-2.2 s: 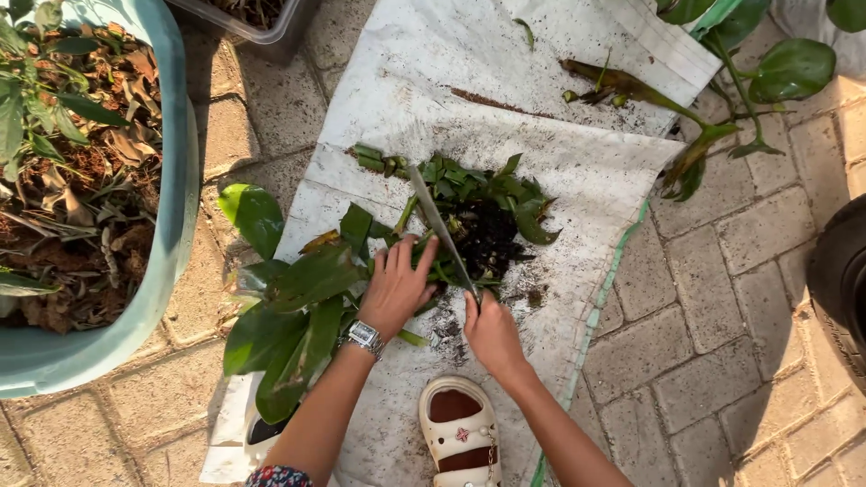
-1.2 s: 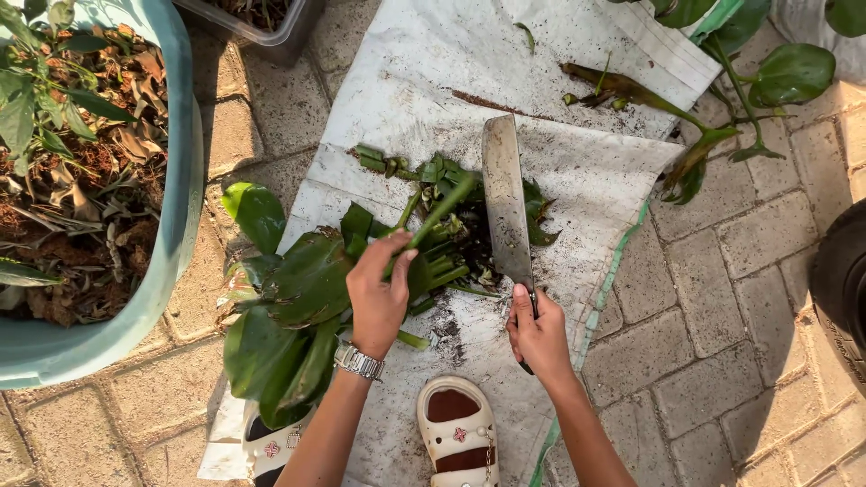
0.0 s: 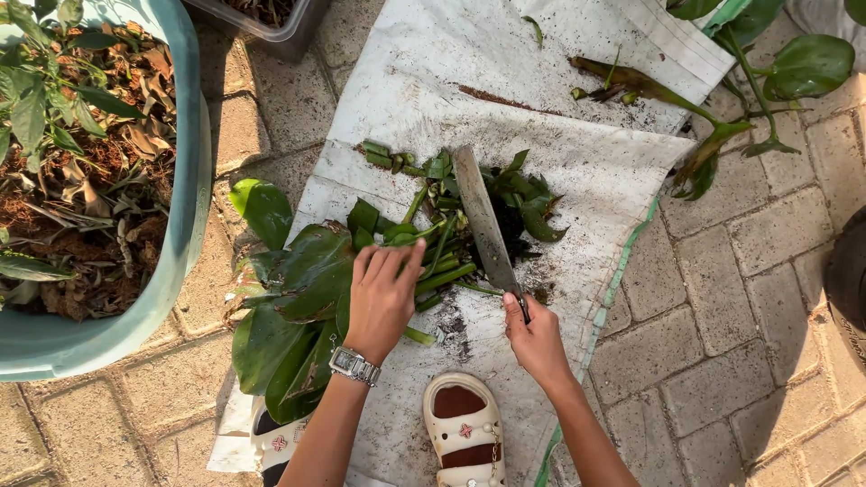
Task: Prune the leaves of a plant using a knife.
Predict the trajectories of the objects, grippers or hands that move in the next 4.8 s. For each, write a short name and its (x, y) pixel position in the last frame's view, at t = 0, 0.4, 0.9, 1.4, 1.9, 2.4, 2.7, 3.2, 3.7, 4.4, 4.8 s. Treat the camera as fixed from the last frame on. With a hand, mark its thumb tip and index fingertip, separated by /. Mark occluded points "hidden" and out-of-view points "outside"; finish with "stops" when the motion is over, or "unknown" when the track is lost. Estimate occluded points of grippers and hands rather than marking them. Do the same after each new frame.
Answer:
large knife with black handle: (486, 230) (485, 234) (486, 241) (479, 245) (484, 247) (463, 234) (463, 214) (457, 218) (450, 231) (445, 234) (496, 181)
left hand: (410, 277)/(425, 243) (442, 275)/(432, 259) (396, 300)/(402, 286) (449, 295)/(419, 229) (432, 283)/(444, 246) (435, 281)/(422, 240) (435, 280)/(422, 240) (436, 278)/(421, 239) (435, 280)/(419, 238) (433, 290)/(417, 235) (426, 279)/(416, 247)
right hand: (507, 297)/(509, 325) (505, 300)/(509, 326) (506, 305)/(509, 333) (501, 308)/(506, 335) (505, 308)/(509, 334) (483, 297)/(484, 306) (483, 291)/(484, 308) (480, 285)/(486, 303) (475, 293)/(478, 309) (476, 289)/(484, 305) (498, 275)/(497, 295)

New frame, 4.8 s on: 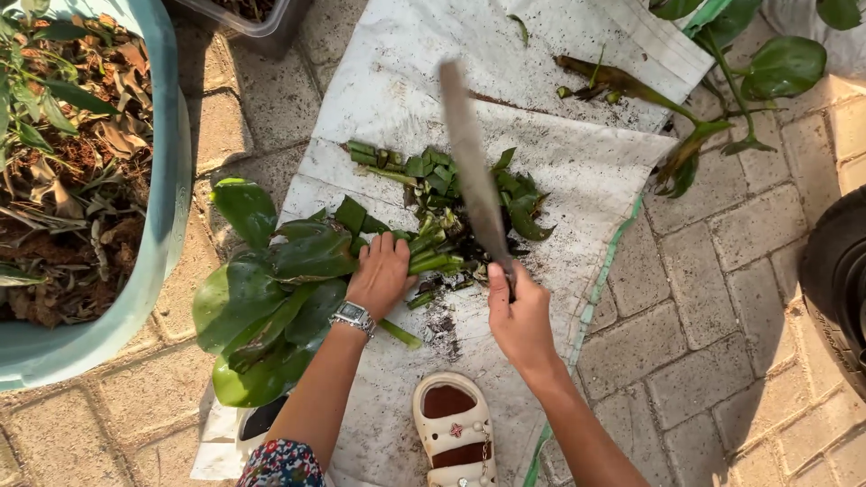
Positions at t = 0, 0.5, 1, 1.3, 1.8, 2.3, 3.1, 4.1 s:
large knife with black handle: (478, 183) (447, 213) (431, 226) (449, 187) (445, 196) (423, 239) (486, 198) (428, 220)
bunch of leafy green stalks: (309, 279) (310, 283) (309, 284) (311, 286) (306, 287) (297, 285) (271, 253) (292, 236)
left hand: (411, 281)/(400, 249) (412, 280)/(397, 254) (411, 283)/(399, 255) (416, 285)/(399, 247) (411, 290)/(399, 246) (403, 286)/(394, 254) (393, 261)/(395, 214) (388, 272)/(397, 234)
right hand: (481, 276)/(482, 295) (465, 281)/(471, 300) (461, 285)/(468, 300) (463, 265)/(461, 272) (465, 273)/(468, 285) (453, 286)/(463, 300) (531, 262)/(555, 286) (432, 286)/(431, 298)

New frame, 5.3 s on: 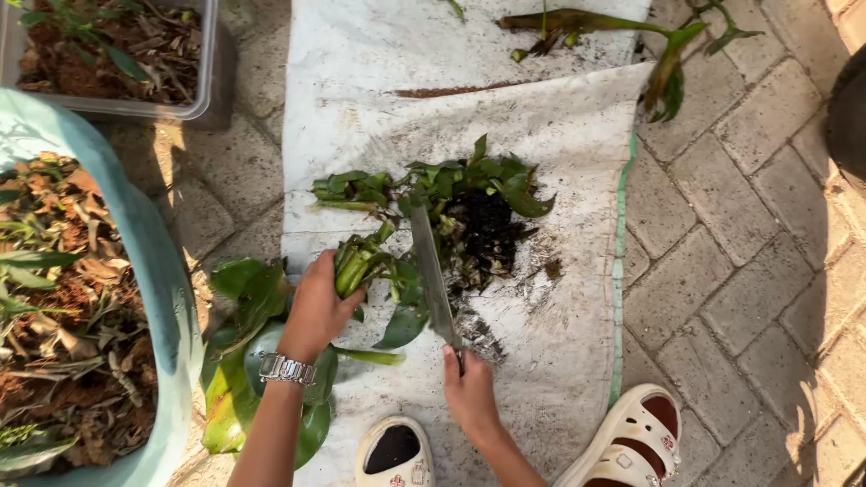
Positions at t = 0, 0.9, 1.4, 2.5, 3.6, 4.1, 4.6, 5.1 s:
large knife with black handle: (434, 277) (387, 320) (361, 344) (401, 256) (451, 237) (416, 248) (413, 197) (407, 224)
bunch of leafy green stalks: (284, 329) (263, 345) (254, 348) (243, 396) (309, 304) (296, 308) stops
left hand: (365, 291)/(342, 258) (304, 272)/(269, 243) (310, 276)/(270, 240) (257, 303)/(230, 290) (412, 284)/(404, 245) (395, 287)/(372, 246) (403, 288)/(377, 249) (406, 294)/(375, 250)
right hand: (446, 345)/(448, 369) (431, 350)/(440, 362) (403, 384)/(409, 401) (416, 327)/(410, 338) (470, 315)/(464, 327) (449, 310)/(458, 321) (447, 298)/(445, 300) (439, 297)/(444, 314)

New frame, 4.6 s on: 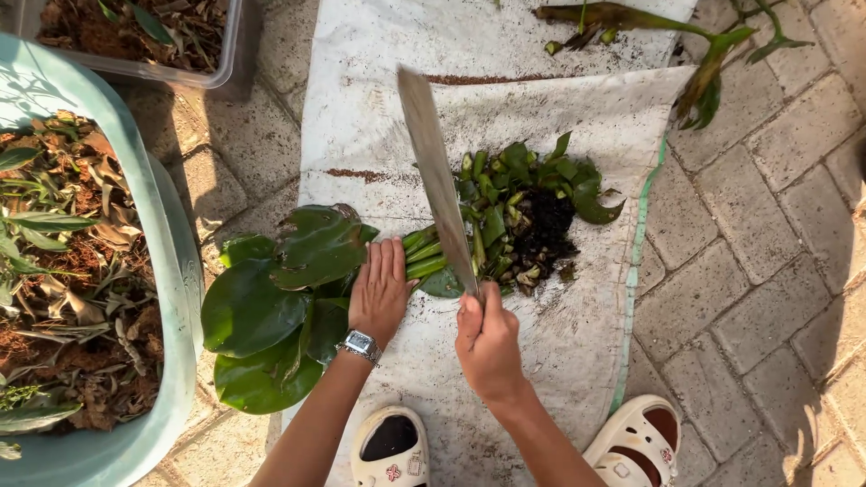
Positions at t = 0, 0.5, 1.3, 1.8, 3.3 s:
large knife with black handle: (438, 189) (428, 216) (459, 206) (436, 236) (425, 238)
right hand: (463, 297)/(460, 297) (453, 293)/(456, 311) (459, 293)/(456, 300) (462, 294)/(471, 312) (449, 306)/(454, 321)

